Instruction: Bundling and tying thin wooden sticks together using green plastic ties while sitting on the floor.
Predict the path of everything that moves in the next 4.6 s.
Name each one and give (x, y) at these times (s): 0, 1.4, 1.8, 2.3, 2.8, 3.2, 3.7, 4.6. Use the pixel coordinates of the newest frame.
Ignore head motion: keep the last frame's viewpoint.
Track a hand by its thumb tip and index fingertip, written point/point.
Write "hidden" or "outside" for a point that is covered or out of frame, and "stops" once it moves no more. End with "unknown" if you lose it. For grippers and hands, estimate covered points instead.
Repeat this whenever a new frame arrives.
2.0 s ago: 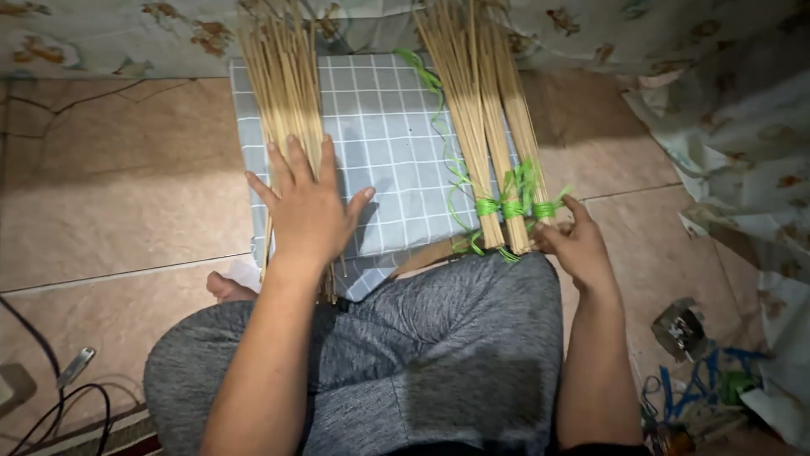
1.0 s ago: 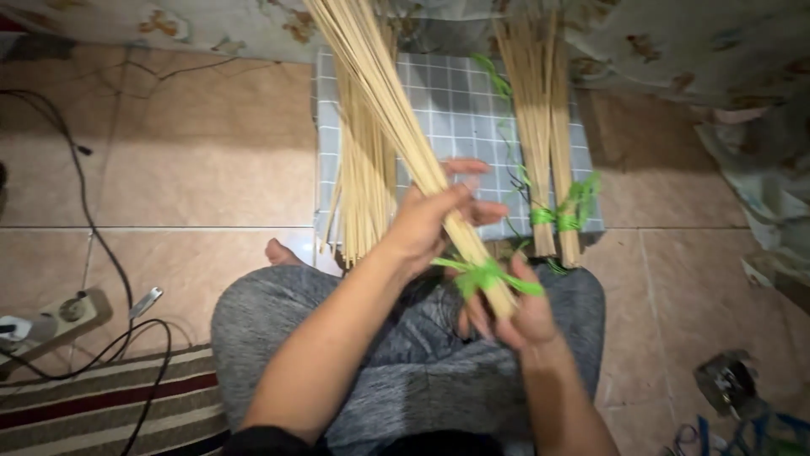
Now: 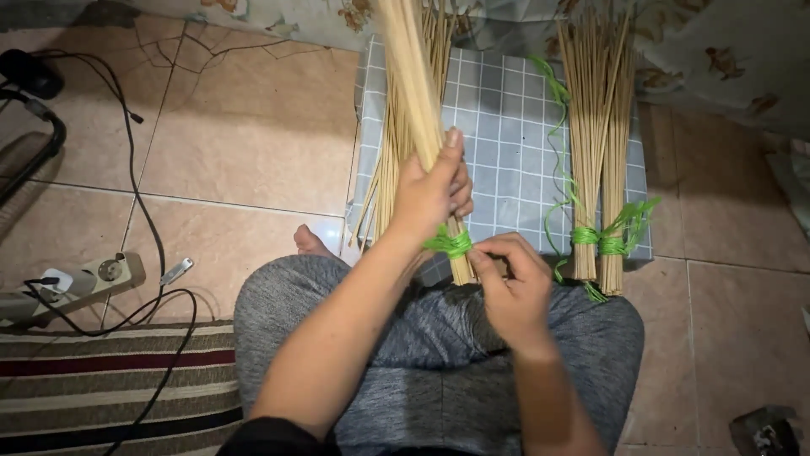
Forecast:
bundle of thin wooden sticks: (423, 114) (403, 125) (431, 124) (396, 120) (396, 125) (467, 149) (460, 137) (466, 143)
green plastic tie: (453, 242) (477, 251) (470, 277) (481, 273) (558, 157) (551, 143) stops
left hand: (453, 132)/(460, 160) (427, 106)/(471, 107) (473, 134)/(487, 154) (427, 111)/(435, 138) (421, 120)/(432, 153) (499, 185)/(468, 170) (470, 174)/(443, 123) (443, 173)/(443, 142)
right hand: (471, 248)/(473, 252) (617, 219)/(547, 189) (446, 250)/(445, 238) (454, 263)/(461, 254) (542, 164)/(581, 142) (484, 242)/(486, 210) (478, 238)/(496, 205) (465, 242)/(470, 216)

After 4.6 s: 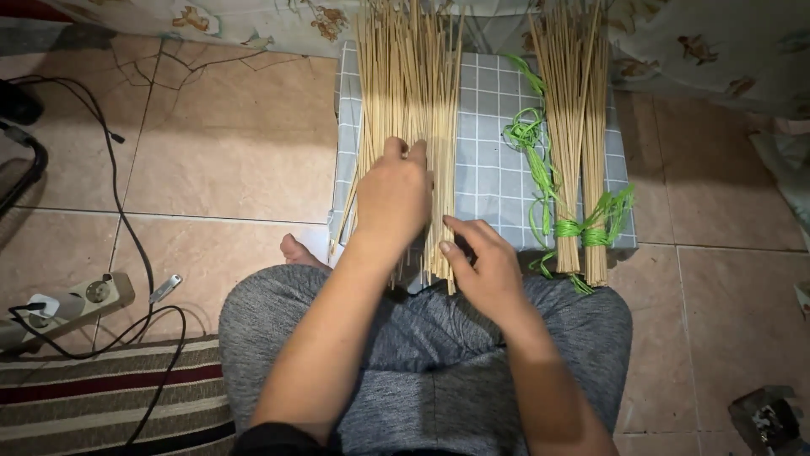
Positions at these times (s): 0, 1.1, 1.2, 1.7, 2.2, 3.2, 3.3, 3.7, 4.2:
bundle of thin wooden sticks: (594, 144) (594, 144) (594, 144) (635, 150) (554, 205) (382, 172) (386, 171) (383, 162) (371, 147)
green plastic tie: (600, 231) (600, 231) (600, 231) (654, 246) (575, 336) (452, 295) (455, 300) (448, 290) (423, 276)
left hand: (418, 176)/(416, 146) (481, 211)/(453, 160) (482, 216)/(452, 165) (484, 220)/(458, 165) (519, 247)/(548, 200) (455, 193)/(478, 180) (458, 197)/(480, 189) (460, 180)/(466, 153) (436, 161)/(442, 153)
right hand: (443, 243)/(447, 217) (602, 226)/(610, 214) (647, 238)/(660, 220) (643, 271)/(651, 239) (605, 364)/(565, 312) (484, 322)/(483, 248) (484, 325)/(481, 249) (472, 316)/(521, 241) (460, 298)/(460, 288)

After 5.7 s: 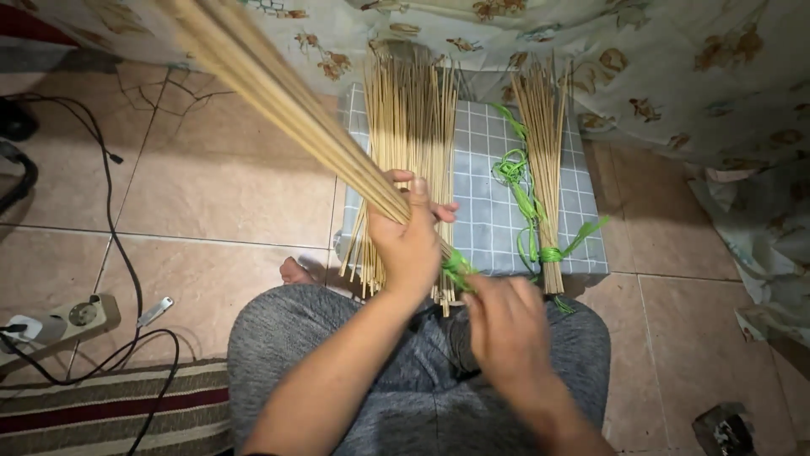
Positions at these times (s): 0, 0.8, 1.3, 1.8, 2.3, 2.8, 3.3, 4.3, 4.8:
bundle of thin wooden sticks: (332, 146) (316, 130) (365, 139) (379, 147) (383, 146) (327, 143) (307, 139) (290, 140) (227, 148)
green plastic tie: (457, 269) (449, 266) (462, 287) (470, 286) (445, 278) (476, 247) (460, 243) (467, 243) (521, 264)
left hand: (422, 186)/(408, 174) (403, 167)/(396, 156) (408, 160)/(426, 154) (418, 166)/(440, 167) (421, 160)/(432, 167) (375, 150)/(405, 172) (370, 148)/(412, 183) (337, 137)/(367, 159) (253, 124)/(298, 149)
right hand: (472, 302)/(470, 277) (453, 278)/(465, 252) (471, 282)/(444, 254) (464, 310)/(429, 278) (474, 284)/(471, 275) (591, 233)/(582, 217) (439, 250)/(449, 220) (446, 259)/(463, 223) (502, 246)/(496, 229)

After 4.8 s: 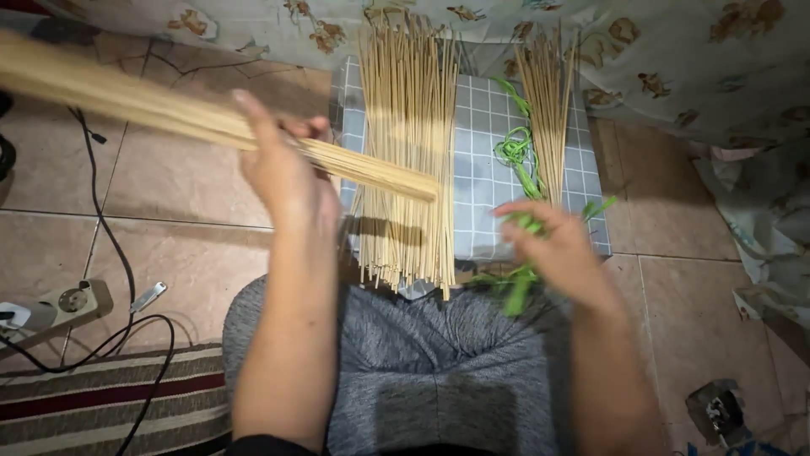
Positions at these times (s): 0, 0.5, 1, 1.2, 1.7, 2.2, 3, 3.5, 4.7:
bundle of thin wooden sticks: (209, 124) (303, 121) (417, 149) (441, 167) (429, 155) (419, 151) hidden hidden hidden
green plastic tie: (524, 247) (546, 110) (511, 110) stops
left hand: (236, 97)/(287, 125) (331, 107)/(361, 138) (457, 174)/(458, 227) (477, 204)/(458, 215) (444, 174)/(427, 165) (422, 182)/(406, 152) (542, 339)/(499, 334) (497, 261)/(489, 289) (565, 386)/(528, 290)
right hand: (504, 228)/(498, 210) (556, 75)/(572, 61) (414, 261)/(421, 230) (429, 270)/(421, 246) (426, 252)/(449, 209) (429, 235)/(432, 209) (512, 147)/(498, 140) (544, 133)/(531, 125) (544, 89)/(529, 83)

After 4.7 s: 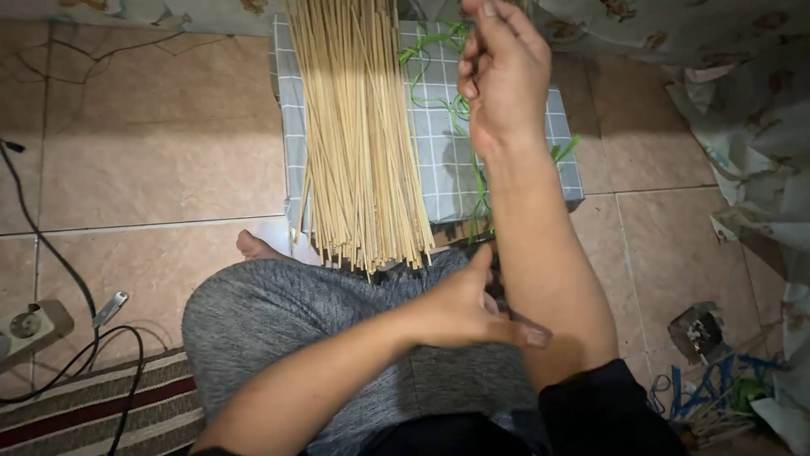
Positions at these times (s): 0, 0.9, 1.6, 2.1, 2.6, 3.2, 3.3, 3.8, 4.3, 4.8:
bundle of thin wooden sticks: (499, 83) (499, 83) (499, 83) (499, 83) (499, 83) (499, 83) (499, 83) (499, 83) (593, 100) (380, 108)
green plastic tie: (564, 151) (564, 151) (564, 151) (564, 151) (564, 151) (564, 151) (564, 151) (564, 151) (598, 201) (446, 263)
left hand: (535, 341)/(498, 244) (406, 180)/(426, 176) (441, 204)/(437, 183) (491, 254)/(504, 229) (509, 287)/(527, 290) (242, 132)/(196, 88) (234, 133)/(218, 87) (307, 128)/(284, 88) (348, 139)/(339, 106) (449, 189)/(444, 171)
right hand: (488, 11)/(471, 5) outside/(493, 0) outside/(456, 3) unknown

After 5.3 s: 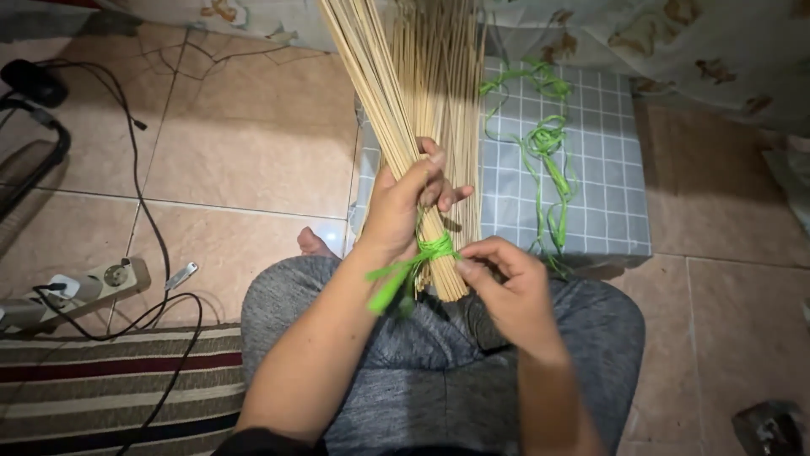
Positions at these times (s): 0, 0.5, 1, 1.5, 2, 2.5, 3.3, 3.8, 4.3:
bundle of thin wooden sticks: (395, 133) (418, 144) (422, 149) (440, 160) (399, 146) (427, 154) (414, 158) (366, 135) (419, 141)
green plastic tie: (430, 251) (445, 252) (449, 257) (456, 278) (436, 251) (461, 273) (442, 271) (479, 232) (485, 265)
left hand: (440, 153)/(437, 153) (447, 148)/(452, 169) (450, 156)/(449, 176) (469, 178)/(466, 183) (424, 143)/(436, 149) (468, 184)/(486, 169) (450, 167)/(467, 170) (442, 152)/(442, 164) (473, 173)/(480, 209)
right hand: (457, 266)/(460, 250) (465, 261)/(463, 255) (462, 257)/(459, 251) (446, 315)/(476, 307) (548, 214)/(533, 233) (484, 249)/(445, 240) (468, 259)/(449, 244) (583, 254)/(555, 273) (454, 264)/(460, 247)

